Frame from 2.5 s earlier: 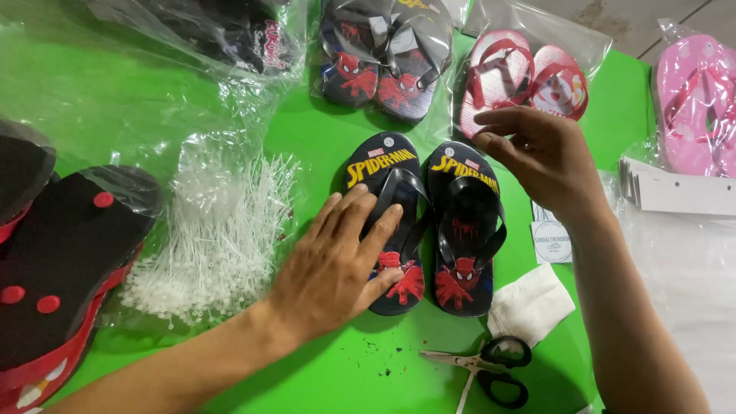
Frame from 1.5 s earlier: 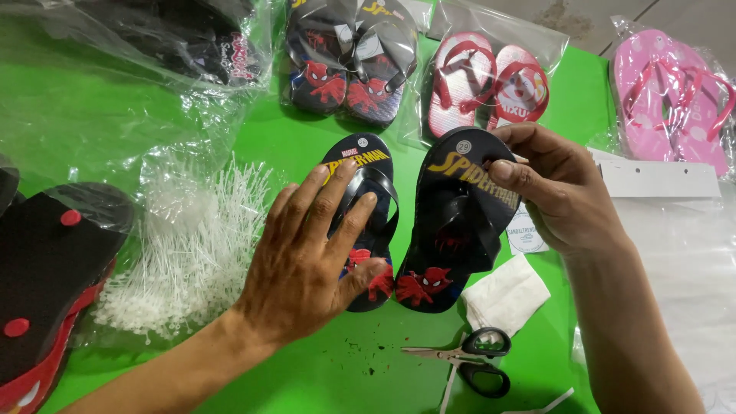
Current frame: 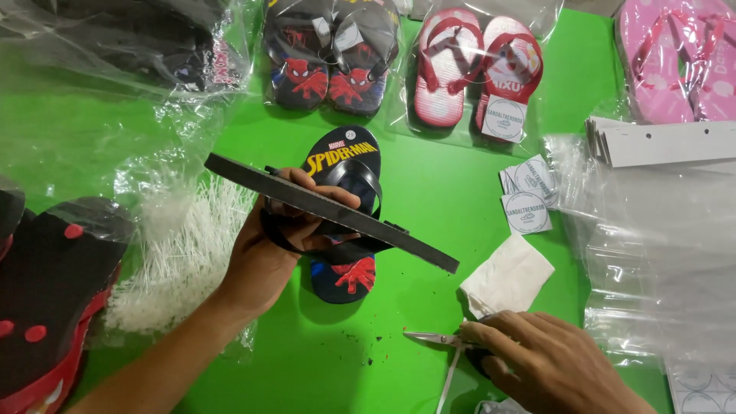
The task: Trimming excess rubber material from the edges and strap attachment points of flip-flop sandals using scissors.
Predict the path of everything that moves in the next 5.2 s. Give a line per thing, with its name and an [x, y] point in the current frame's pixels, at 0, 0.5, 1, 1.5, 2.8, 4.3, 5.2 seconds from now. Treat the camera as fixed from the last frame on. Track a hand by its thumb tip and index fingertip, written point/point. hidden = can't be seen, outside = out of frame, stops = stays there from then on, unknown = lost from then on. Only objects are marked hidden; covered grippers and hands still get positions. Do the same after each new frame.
black Spider-Man flip-flop: [333, 215] [365, 241] [371, 286] [392, 267] [398, 250] [406, 261] [417, 291]
black-handled scissors: [466, 343] [534, 288] [500, 324] [510, 315] [524, 324] [516, 310] [529, 274]
left hand: [317, 212]/[313, 194] [347, 238]/[338, 216] [368, 290]/[354, 195] [352, 346]/[353, 210] [349, 316]/[338, 205] [328, 279]/[328, 241] [346, 288]/[341, 264]
right hand: [482, 364]/[463, 331] [504, 318]/[510, 249] [473, 306]/[499, 297] [497, 304]/[506, 302] [505, 314]/[533, 282] [510, 299]/[526, 282] [499, 303]/[511, 225]

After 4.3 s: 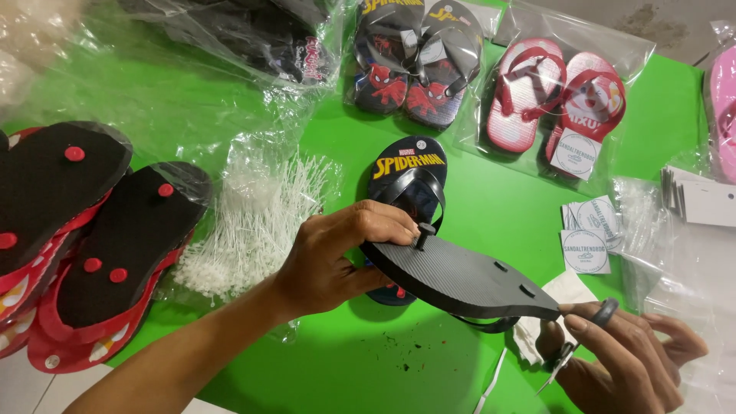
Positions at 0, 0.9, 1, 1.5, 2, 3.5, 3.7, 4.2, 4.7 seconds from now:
black Spider-Man flip-flop: [462, 276] [480, 308] [487, 324] [495, 350] [429, 316] [412, 321] [410, 324] [407, 325] [404, 327]
black-handled scissors: [572, 347] [617, 309] [545, 297] [471, 281] [471, 272] [482, 269] [480, 271] [478, 273] [474, 276]
left hand: [403, 278]/[406, 242] [419, 290]/[418, 267] [426, 298]/[427, 275] [412, 280]/[422, 247] [425, 288]/[430, 209] [402, 246]/[429, 239] [401, 246]/[427, 243] [401, 247]/[424, 246] [417, 250]/[424, 253]
right hand: [557, 336]/[580, 321] [560, 336]/[589, 261] [506, 323]/[519, 260] [473, 285]/[449, 253] [481, 267]/[453, 237] [471, 283]/[483, 241] [467, 289]/[481, 246] [465, 285]/[476, 251] [457, 295]/[473, 254]

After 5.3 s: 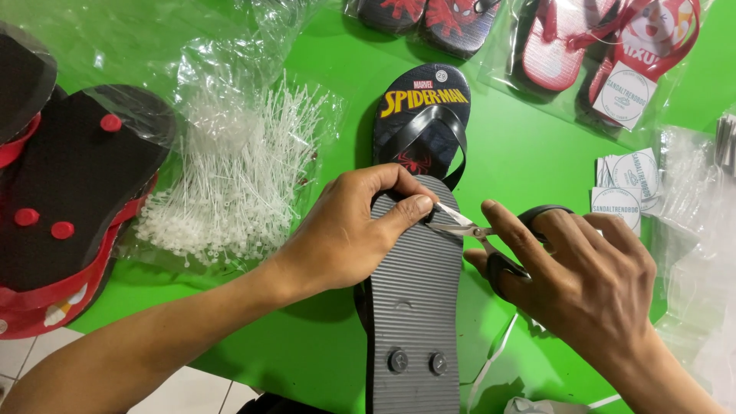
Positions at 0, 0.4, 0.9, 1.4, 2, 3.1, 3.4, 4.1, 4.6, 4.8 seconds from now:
right hand: [464, 250]/[489, 211] [467, 255]/[486, 216] [468, 250]/[487, 220] [467, 254]/[487, 224] [472, 240]/[495, 213] [479, 246]/[481, 222] [472, 268]/[481, 227] [494, 213]/[494, 201] [473, 251]/[480, 226] [465, 254]/[480, 223]

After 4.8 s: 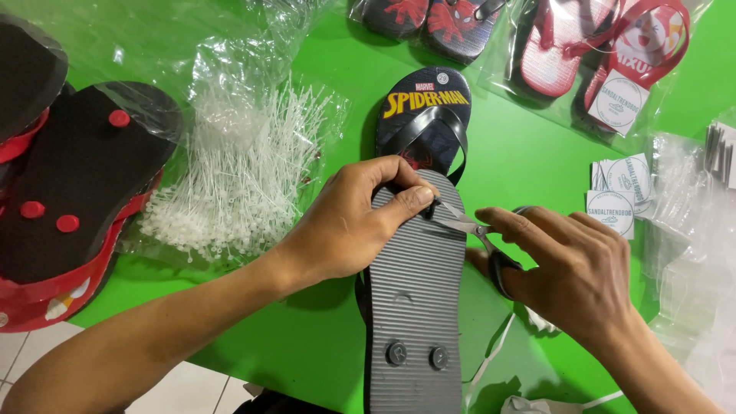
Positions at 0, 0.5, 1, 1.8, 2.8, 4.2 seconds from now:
right hand: [463, 253]/[478, 223] [461, 233]/[490, 209] [466, 229]/[491, 212] [465, 238]/[489, 212] [476, 232]/[496, 216] [475, 252]/[482, 233]

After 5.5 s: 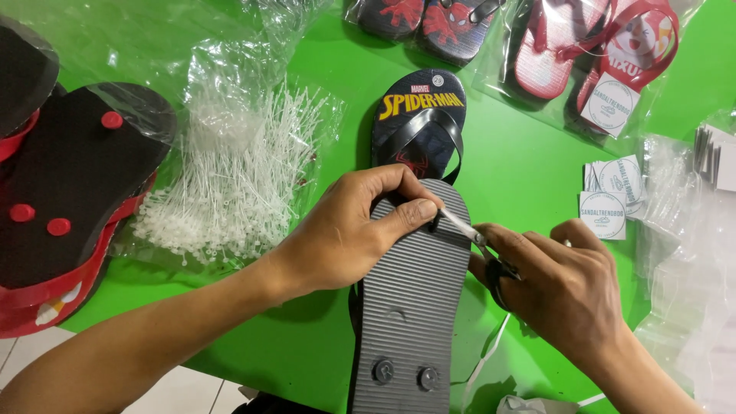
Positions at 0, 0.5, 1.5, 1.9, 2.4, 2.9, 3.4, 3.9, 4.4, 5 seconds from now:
black Spider-Man flip-flop: [409, 299] [421, 276] [436, 264] [441, 266] [444, 273] [441, 275] [442, 277] [440, 289] stops
black-handled scissors: [485, 245] [492, 257] [508, 274] [509, 278] [516, 276] [520, 277] [520, 280] [530, 299] [532, 304] [537, 309]
left hand: [435, 206]/[433, 218] [455, 242]/[451, 201] [448, 251]/[472, 200] [445, 256]/[478, 216] [444, 261]/[478, 220] [446, 263]/[482, 221] [441, 261]/[483, 225] [451, 274]/[494, 242] stops
right hand: [470, 252]/[480, 236] [462, 284]/[486, 249] [477, 306]/[495, 262] [497, 280]/[515, 250] [492, 320]/[509, 259] [501, 313]/[520, 266] [513, 301]/[533, 263] [510, 355]/[514, 293] [520, 363]/[517, 308] [520, 369]/[508, 314]

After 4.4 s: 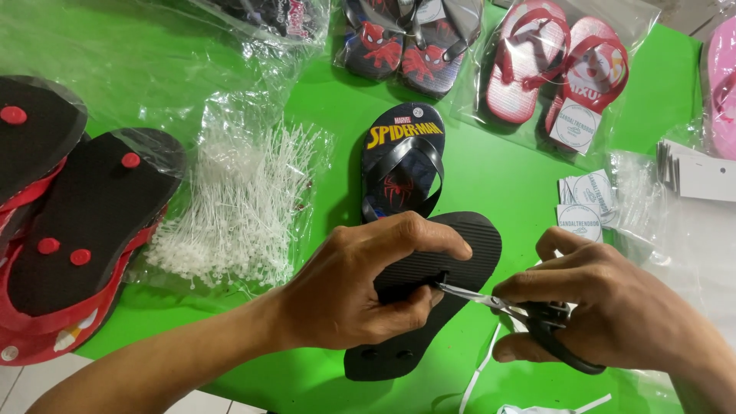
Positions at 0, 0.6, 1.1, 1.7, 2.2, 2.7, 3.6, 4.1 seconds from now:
black Spider-Man flip-flop: [417, 297] [417, 297] [413, 295] [388, 232] [392, 216] [404, 211] [442, 194] [441, 193]
black-handled scissors: [512, 310] [515, 315] [518, 313] [500, 298] [516, 319] [524, 334] [573, 237] [589, 244]
left hand: [427, 286]/[463, 252] [428, 286]/[462, 252] [437, 278]/[449, 239] [381, 173]/[387, 157] [366, 172]/[329, 92] [384, 190]/[353, 110] [390, 209]/[354, 97] [389, 211]/[356, 98]
right hand: [504, 367]/[498, 316] [502, 372]/[490, 322] [499, 363]/[492, 324] [468, 329]/[457, 293] [466, 326]/[471, 289] [471, 327]/[483, 295] [533, 255]/[520, 236] [536, 258]/[536, 237]

